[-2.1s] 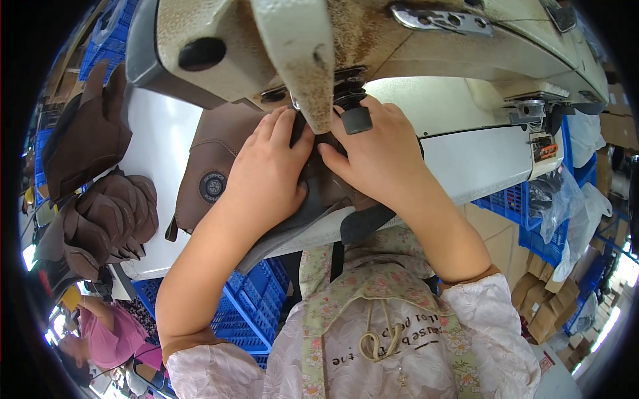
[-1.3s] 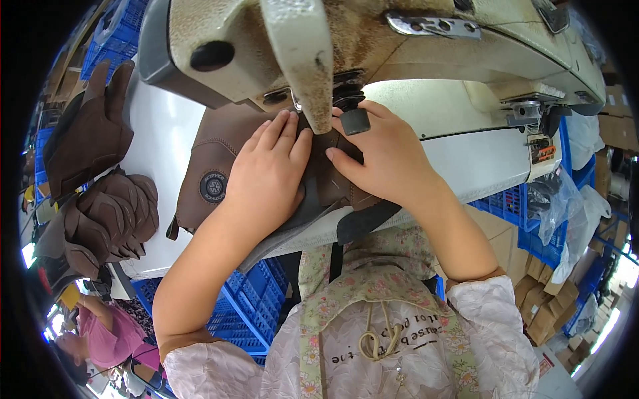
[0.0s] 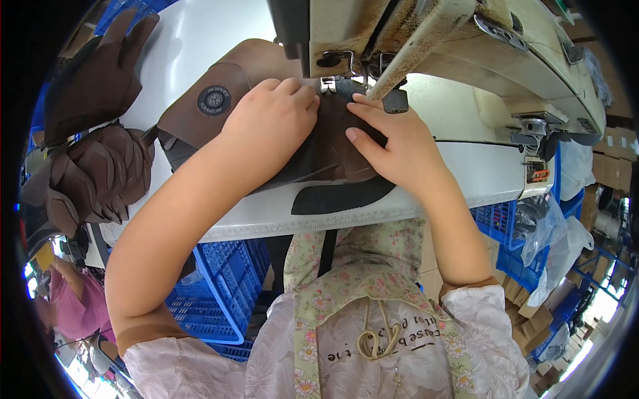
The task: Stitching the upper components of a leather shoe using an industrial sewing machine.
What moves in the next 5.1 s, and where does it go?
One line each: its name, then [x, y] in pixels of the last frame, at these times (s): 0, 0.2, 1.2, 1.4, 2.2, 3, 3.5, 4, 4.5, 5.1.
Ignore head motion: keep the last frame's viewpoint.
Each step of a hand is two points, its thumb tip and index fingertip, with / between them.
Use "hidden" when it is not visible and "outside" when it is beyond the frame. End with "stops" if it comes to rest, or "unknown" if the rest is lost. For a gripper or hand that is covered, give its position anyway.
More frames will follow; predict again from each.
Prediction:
brown leather shoe upper: [270, 125] [268, 123] [277, 133] [275, 132] [273, 128] [269, 110] [268, 106] [267, 85] [267, 70] [274, 87]
curved black fabric strip: [361, 194] [368, 192] [382, 181] [383, 180] [380, 180] [370, 177] [366, 176] [340, 165] [327, 154] [322, 159]
left hand: [295, 123]/[313, 98] [344, 165]/[337, 99] [320, 181]/[339, 114] [320, 179]/[339, 114] [335, 153]/[339, 115] [319, 146]/[334, 111] [319, 147]/[340, 115] [294, 126]/[325, 103] [289, 115]/[318, 98] [271, 139]/[306, 127]
right hand: [354, 135]/[358, 112] [360, 143]/[358, 111] [363, 138]/[360, 108] [364, 138]/[360, 108] [366, 141]/[361, 113] [366, 134]/[357, 113] [369, 142]/[358, 121] [357, 146]/[348, 121] [349, 154]/[338, 133] [349, 168]/[334, 152]

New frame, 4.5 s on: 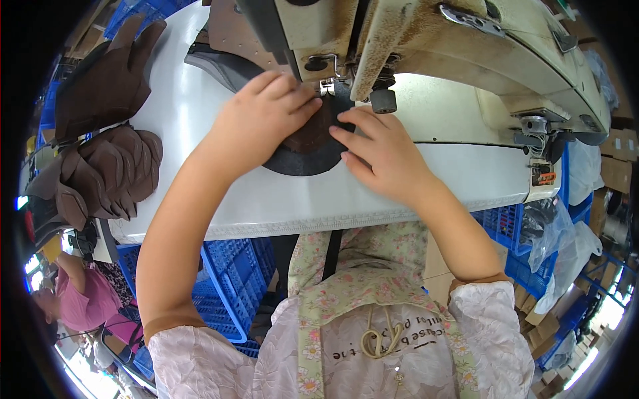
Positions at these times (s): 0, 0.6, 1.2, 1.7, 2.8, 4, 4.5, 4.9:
brown leather shoe upper: [268, 75] [275, 92] [273, 90] [273, 90] [273, 81] [251, 75] [228, 78] [221, 82]
curved black fabric strip: [327, 157] [323, 161] [321, 160] [322, 158] [315, 134] [309, 120] [314, 119] [320, 118]
left hand: [289, 118]/[317, 101] [273, 142]/[306, 130] [278, 144]/[307, 127] [283, 145]/[310, 126] [274, 119]/[307, 103] [263, 115]/[297, 98] [279, 115]/[301, 103] [296, 115]/[297, 106]
right hand: [349, 156]/[338, 135] [349, 170]/[335, 154] [347, 174]/[335, 156] [349, 175]/[336, 156] [342, 155]/[331, 137] [336, 144]/[336, 120] [343, 135]/[346, 114] [344, 126]/[352, 104]

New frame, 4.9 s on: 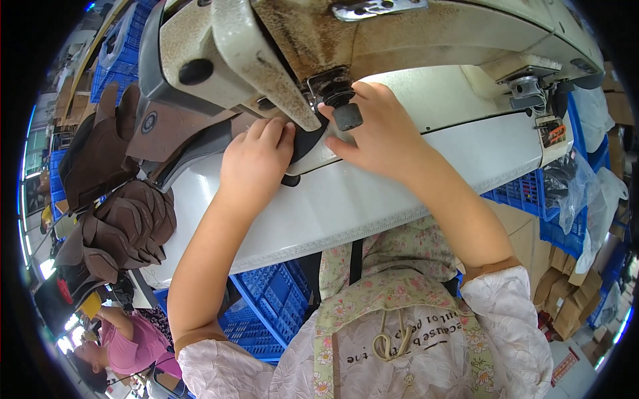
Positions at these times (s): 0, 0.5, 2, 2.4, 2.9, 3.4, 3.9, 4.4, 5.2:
brown leather shoe upper: [205, 130] [201, 135] [184, 151] [184, 154] [181, 156] [191, 158] [200, 154] [191, 150] [189, 155]
curved black fabric strip: [308, 138] [292, 154] [275, 173] [277, 175] [276, 176] [285, 178] [293, 174] [289, 167] [286, 170]
left hand: [285, 139]/[284, 131] [267, 152]/[283, 134] [257, 158]/[284, 138] [259, 158]/[286, 137] [266, 157]/[282, 139] [273, 160]/[290, 140] [277, 154]/[288, 132] [237, 187]/[247, 143] [233, 169]/[271, 129]
right hand: [333, 138]/[335, 115] [319, 163]/[311, 148] [293, 181]/[286, 169] [295, 180]/[291, 171] [293, 182]/[290, 172] [305, 181]/[296, 168] [310, 173]/[309, 170] [314, 169]/[300, 158] [307, 172]/[303, 166]

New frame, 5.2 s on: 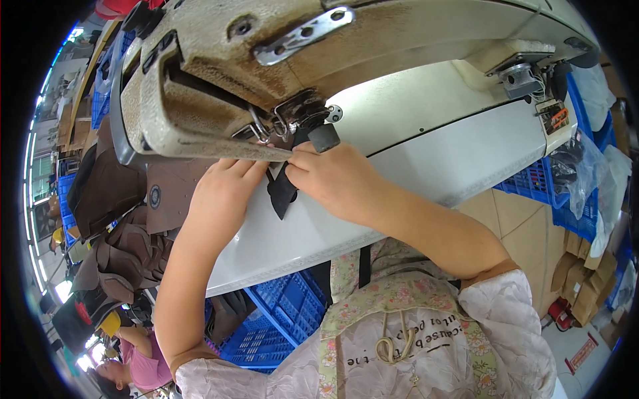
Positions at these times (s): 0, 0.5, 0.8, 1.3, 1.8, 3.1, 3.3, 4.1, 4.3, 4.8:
brown leather shoe upper: [190, 180] [191, 178] [191, 178] [190, 180] [188, 185] [214, 214] [219, 224] [225, 204] [222, 205] [209, 198]
curved black fabric strip: [285, 185] [293, 185] [289, 185] [290, 187] [299, 183] [314, 174] [311, 176] [311, 172] [311, 170] [305, 154]
left hand: [234, 188]/[266, 145] [244, 182]/[276, 144] [245, 183]/[277, 145] [252, 186]/[279, 148] [265, 176]/[279, 143] [262, 182]/[282, 159] [259, 188]/[280, 163] [269, 277]/[257, 246] [223, 263]/[221, 250] [163, 186]/[164, 179]
right hand: [306, 184]/[301, 179] [311, 184]/[304, 174] [311, 184]/[297, 169] [310, 184]/[303, 172] [318, 176]/[307, 165] [328, 161]/[316, 153] [325, 164]/[313, 156] [324, 160]/[315, 156] [321, 162]/[316, 156] [266, 199]/[269, 175]

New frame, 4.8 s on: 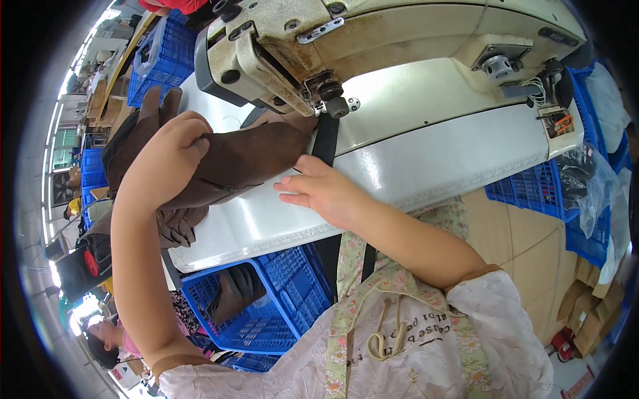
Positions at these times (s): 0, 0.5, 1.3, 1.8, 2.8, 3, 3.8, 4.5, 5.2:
brown leather shoe upper: [240, 160] [253, 169] [247, 176] [245, 177] [265, 184] [264, 181] [265, 182] [264, 181] [263, 187]
curved black fabric strip: [326, 140] [325, 142] [325, 147] [328, 146] [338, 146] [338, 144] [340, 144] [340, 144] [338, 151]
left hand: [203, 142]/[204, 139] [259, 189]/[270, 151] [279, 199]/[297, 155] [283, 201]/[300, 164] [307, 198]/[314, 165] [308, 201]/[316, 167] [310, 200]/[318, 165] [311, 200]/[317, 165] [303, 208]/[314, 170]
right hand: [288, 171]/[293, 156] [300, 181]/[307, 170] [340, 151]/[337, 137] [334, 156]/[339, 142] [348, 149]/[343, 134] [349, 149]/[344, 133] [560, 97]/[553, 89] unknown

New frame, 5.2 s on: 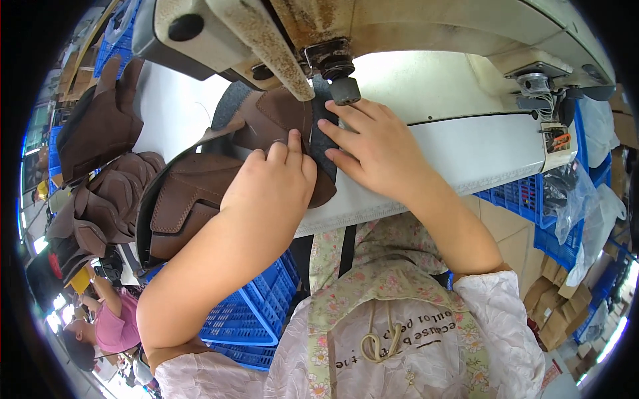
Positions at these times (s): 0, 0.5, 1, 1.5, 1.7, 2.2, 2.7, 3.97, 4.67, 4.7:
brown leather shoe upper: [232, 178] [231, 170] [229, 169] [229, 174] [229, 174] [230, 171] [228, 171] [232, 168] stops
curved black fabric strip: [323, 138] [322, 129] [321, 128] [323, 133] [323, 135] [320, 143] [321, 144] [320, 131] [325, 118] [324, 118]
left hand: [277, 202]/[293, 159] [275, 195]/[290, 160] [274, 195]/[292, 156] [272, 199]/[291, 155] [271, 199]/[292, 152] [273, 201]/[294, 153] [274, 196]/[296, 151] [274, 199]/[301, 150] [287, 188]/[307, 142] [287, 188]/[307, 140]
right hand: [333, 154]/[326, 125] [332, 150]/[326, 123] [332, 147]/[325, 119] [335, 146]/[326, 124] [335, 148]/[328, 125] [328, 150]/[323, 125] [330, 148]/[324, 126] [330, 162]/[324, 140] [339, 151]/[329, 130] [339, 149]/[329, 128]

